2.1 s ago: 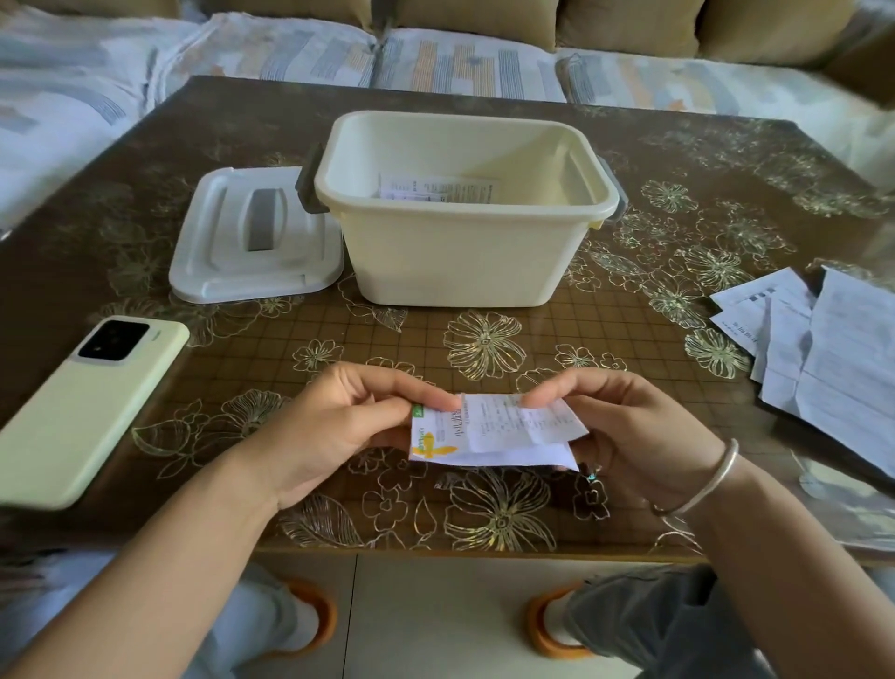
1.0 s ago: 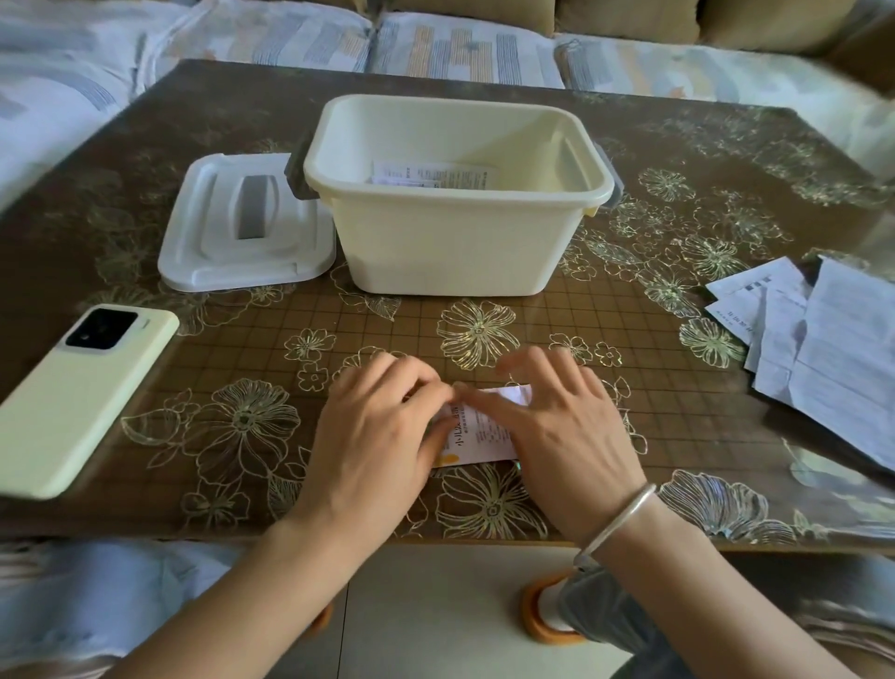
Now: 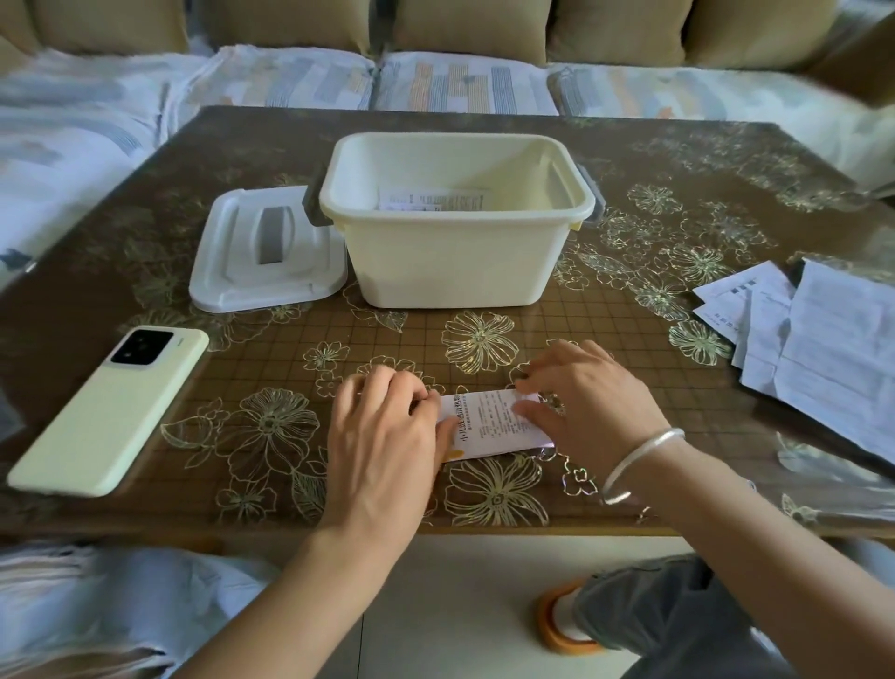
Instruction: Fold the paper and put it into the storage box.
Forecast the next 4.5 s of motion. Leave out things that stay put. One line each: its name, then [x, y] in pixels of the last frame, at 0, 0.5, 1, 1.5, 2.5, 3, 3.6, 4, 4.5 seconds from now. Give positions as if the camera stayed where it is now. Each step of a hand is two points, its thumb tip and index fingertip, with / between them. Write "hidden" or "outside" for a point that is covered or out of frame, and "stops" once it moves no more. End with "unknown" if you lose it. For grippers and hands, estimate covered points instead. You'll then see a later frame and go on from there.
leaflet with yellow flower and green stripe: [491, 424] [493, 438] [488, 438] [470, 434] [459, 419] [459, 420] [456, 421] [460, 424] [459, 429]
left hand: [442, 419]/[423, 408] [464, 424]/[462, 386] [418, 432]/[457, 406] [441, 476]/[460, 441] [444, 422]/[429, 444] [445, 426]/[414, 444] [473, 439]/[446, 410] [468, 433]/[454, 399] [449, 441]/[455, 406]
right hand: [509, 401]/[508, 387] [508, 434]/[516, 407] [513, 489]/[509, 443] [504, 460]/[506, 453] [484, 400]/[503, 407] [489, 391]/[501, 409] [488, 396]/[503, 395] [503, 415]/[504, 392] [463, 460]/[458, 435]

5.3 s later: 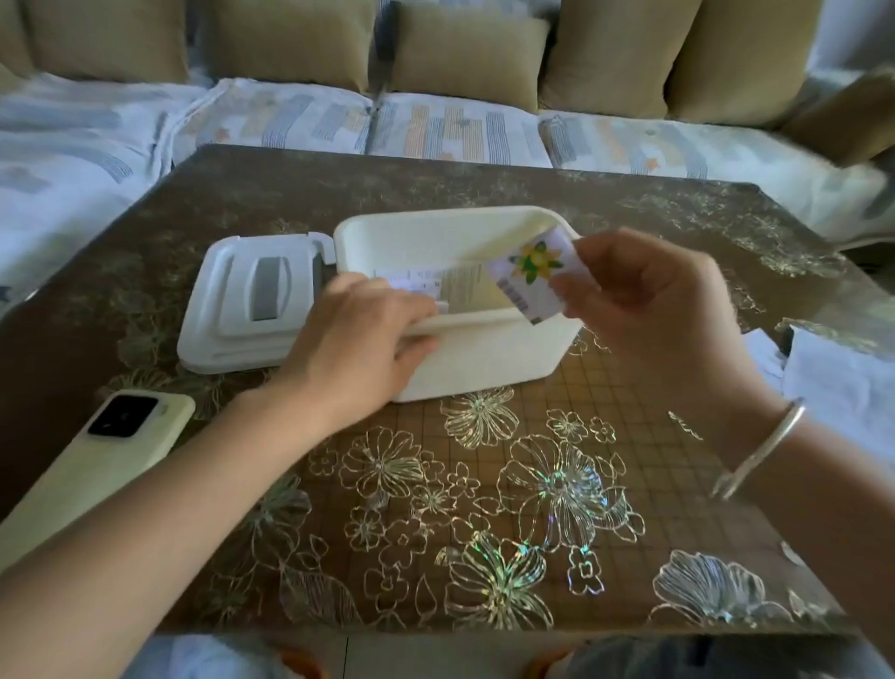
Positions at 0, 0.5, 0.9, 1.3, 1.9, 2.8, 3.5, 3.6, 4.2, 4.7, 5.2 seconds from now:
leaflet with yellow flower and green stripe: [538, 274] [487, 292] [463, 291] [421, 352] [412, 334] hidden hidden hidden hidden hidden hidden
small white leaflet with black edge marks: hidden hidden hidden hidden hidden [682, 402] [601, 482] [592, 494] [543, 500] [535, 498] [535, 501]
left hand: [443, 335]/[441, 313] [440, 341]/[424, 324] [421, 339]/[401, 298] [417, 324]/[396, 320] [477, 262]/[479, 281] [530, 336]/[559, 293] [600, 574]/[589, 481] [582, 534]/[571, 499] [519, 501]/[500, 486] [506, 504]/[487, 455] [499, 493]/[507, 490]
right hand: [555, 277]/[549, 269] [487, 296]/[473, 291] [463, 310]/[468, 293] [420, 363]/[427, 352] [529, 244]/[528, 239] [634, 464]/[613, 427] [608, 523]/[599, 498] [609, 525]/[596, 506] [554, 495]/[583, 442] [552, 494]/[568, 456] [543, 500]/[555, 489]

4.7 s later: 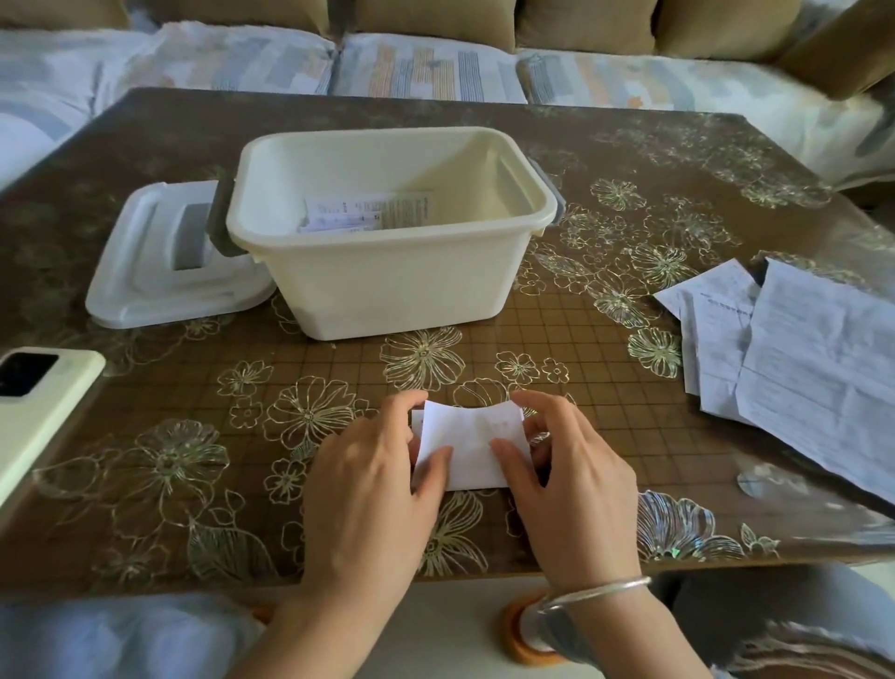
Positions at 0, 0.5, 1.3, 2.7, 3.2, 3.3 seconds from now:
small white leaflet with black edge marks: [473, 445] [469, 450] [464, 459] [453, 464] [454, 454] [452, 454]
left hand: [446, 453]/[424, 402] [435, 442]/[445, 439] [433, 476]/[452, 435] [430, 474]/[428, 472] [432, 445]/[407, 463] [430, 445]/[405, 464]
right hand: [497, 442]/[513, 400] [482, 447]/[499, 436] [534, 462]/[518, 417] [505, 494]/[498, 476] [488, 452]/[498, 414] [489, 451]/[496, 414]

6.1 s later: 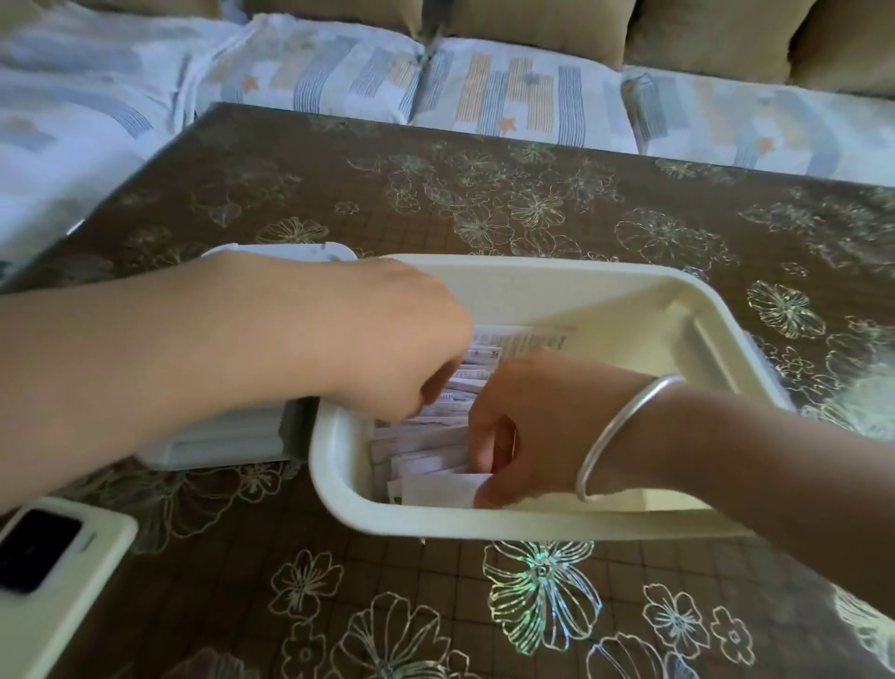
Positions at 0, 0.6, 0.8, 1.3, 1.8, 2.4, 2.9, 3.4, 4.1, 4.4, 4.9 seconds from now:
left hand: [420, 394]/[423, 395] [784, 465]/[845, 490] outside outside outside outside outside outside outside outside outside
right hand: [458, 496]/[466, 470] [828, 380]/[830, 379] outside outside/[775, 658] outside outside outside outside outside outside outside

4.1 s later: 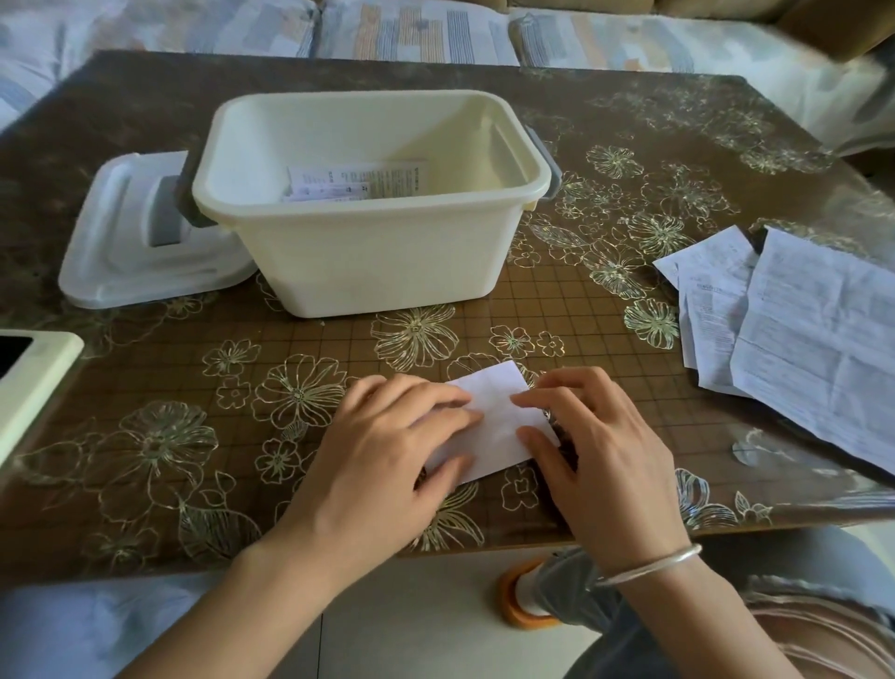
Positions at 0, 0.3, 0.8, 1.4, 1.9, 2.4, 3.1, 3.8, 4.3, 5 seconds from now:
white leaflet with bold heading: [485, 420] [479, 417] [469, 413] [482, 423] [478, 433] [472, 434] [477, 436] [452, 430] [445, 438] [443, 438]
left hand: [464, 453]/[476, 419] [460, 456]/[474, 414] [378, 421]/[455, 392] [449, 439]/[452, 444] [449, 441]/[434, 405] [445, 447]/[432, 383] [465, 475]/[463, 446] [468, 456]/[458, 432] [443, 469]/[437, 437] [402, 399]/[412, 405]
right hand: [527, 425]/[523, 402] [470, 468]/[482, 455] [493, 441]/[461, 430] [527, 445]/[506, 437] [533, 423]/[530, 391] [517, 418]/[521, 390] [509, 447]/[536, 403] [457, 443]/[478, 404] [490, 497]/[448, 446] [449, 438]/[455, 434]

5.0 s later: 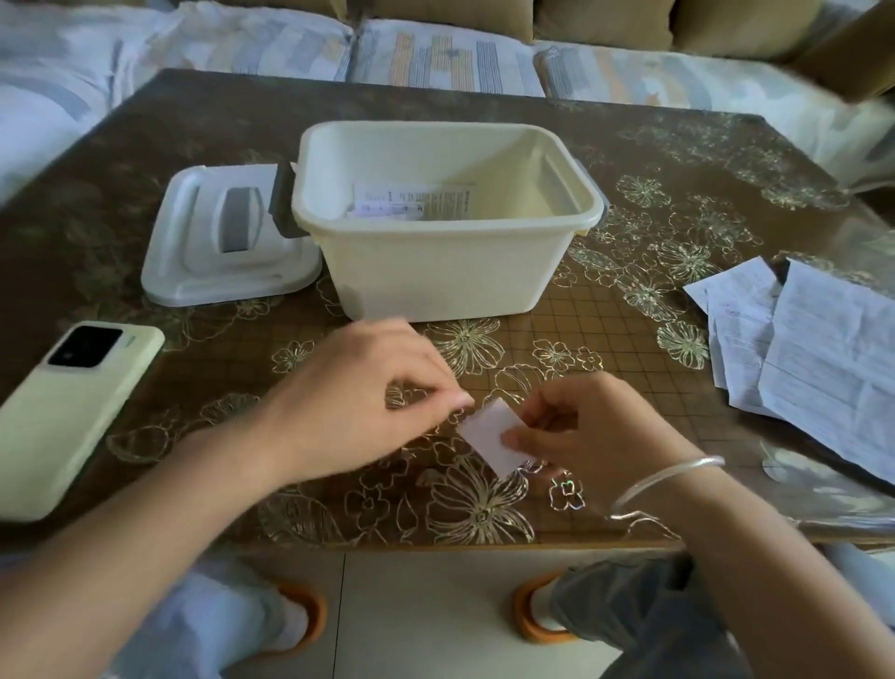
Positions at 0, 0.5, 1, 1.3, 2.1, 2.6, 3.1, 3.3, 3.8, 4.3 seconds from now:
white leaflet with bold heading: [496, 437] [444, 162] [386, 234] [390, 259] [377, 287] hidden hidden hidden hidden hidden
large creased white leaflet: [836, 360] [836, 360] [836, 360] [836, 360] [836, 360] [836, 360] [836, 360] [836, 360] outside [751, 358]
left hand: [477, 396]/[477, 403] [369, 116]/[391, 127] [371, 141]/[386, 162] [368, 154]/[385, 169] [366, 146]/[384, 170] [402, 142]/[421, 158] [400, 127]/[423, 143] [421, 127]/[440, 146] [612, 303]/[628, 305] [636, 435]/[673, 374]
right hand: [501, 437]/[508, 434] [452, 172]/[451, 165] [384, 225]/[387, 230] [379, 255]/[395, 252] [380, 272]/[388, 281] [415, 190]/[428, 233] [414, 145]/[412, 215] [484, 146]/[468, 171] [725, 366]/[810, 345] [701, 449]/[670, 434]

